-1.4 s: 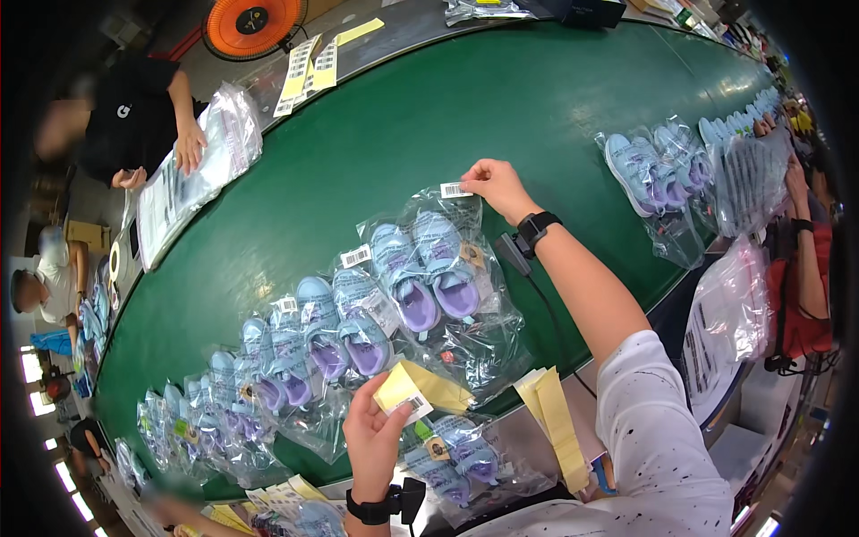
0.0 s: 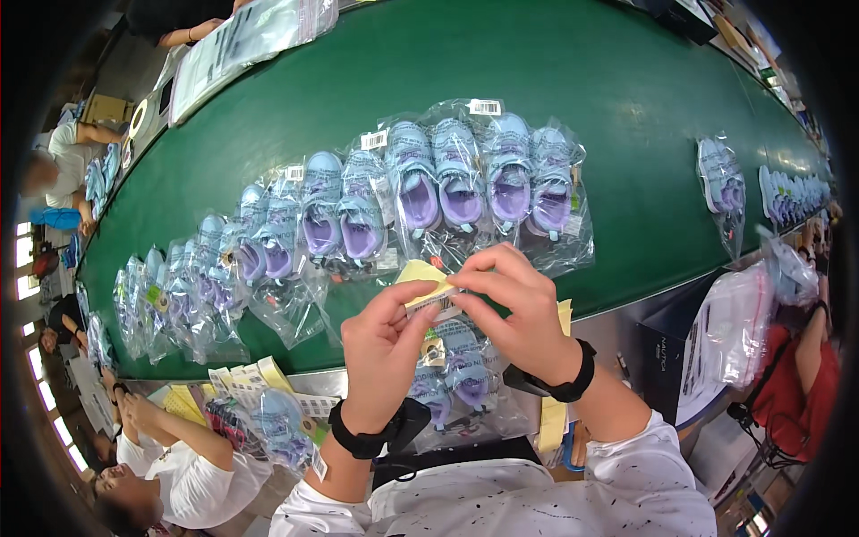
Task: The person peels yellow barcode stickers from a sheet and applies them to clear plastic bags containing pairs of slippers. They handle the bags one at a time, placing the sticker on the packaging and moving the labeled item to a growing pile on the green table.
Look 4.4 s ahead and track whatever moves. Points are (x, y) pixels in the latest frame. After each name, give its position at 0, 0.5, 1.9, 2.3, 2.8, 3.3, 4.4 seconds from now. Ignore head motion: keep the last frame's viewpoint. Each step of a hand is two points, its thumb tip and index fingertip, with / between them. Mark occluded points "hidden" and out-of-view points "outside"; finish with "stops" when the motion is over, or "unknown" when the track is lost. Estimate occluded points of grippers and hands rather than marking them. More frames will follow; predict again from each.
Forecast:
yellow sticker backing strip: (423, 279) (436, 281) (455, 270) (448, 275) (436, 256) (448, 270) (381, 357)
white barcode sticker: (432, 299) (446, 300) (494, 294) (590, 99) (610, 139) (562, 143) hidden
left hand: (430, 309)/(429, 285) (442, 302)/(438, 280) (472, 295)/(465, 260) (476, 305)/(465, 271) (488, 298)/(475, 263) (498, 312)/(484, 275) (433, 387)/(415, 364)
right hand: (461, 298)/(459, 280) (475, 311)/(474, 292) (517, 286)/(526, 277) (562, 134)/(592, 112) (614, 143)/(616, 139) (571, 142)/(575, 141) (631, 335)/(638, 305)

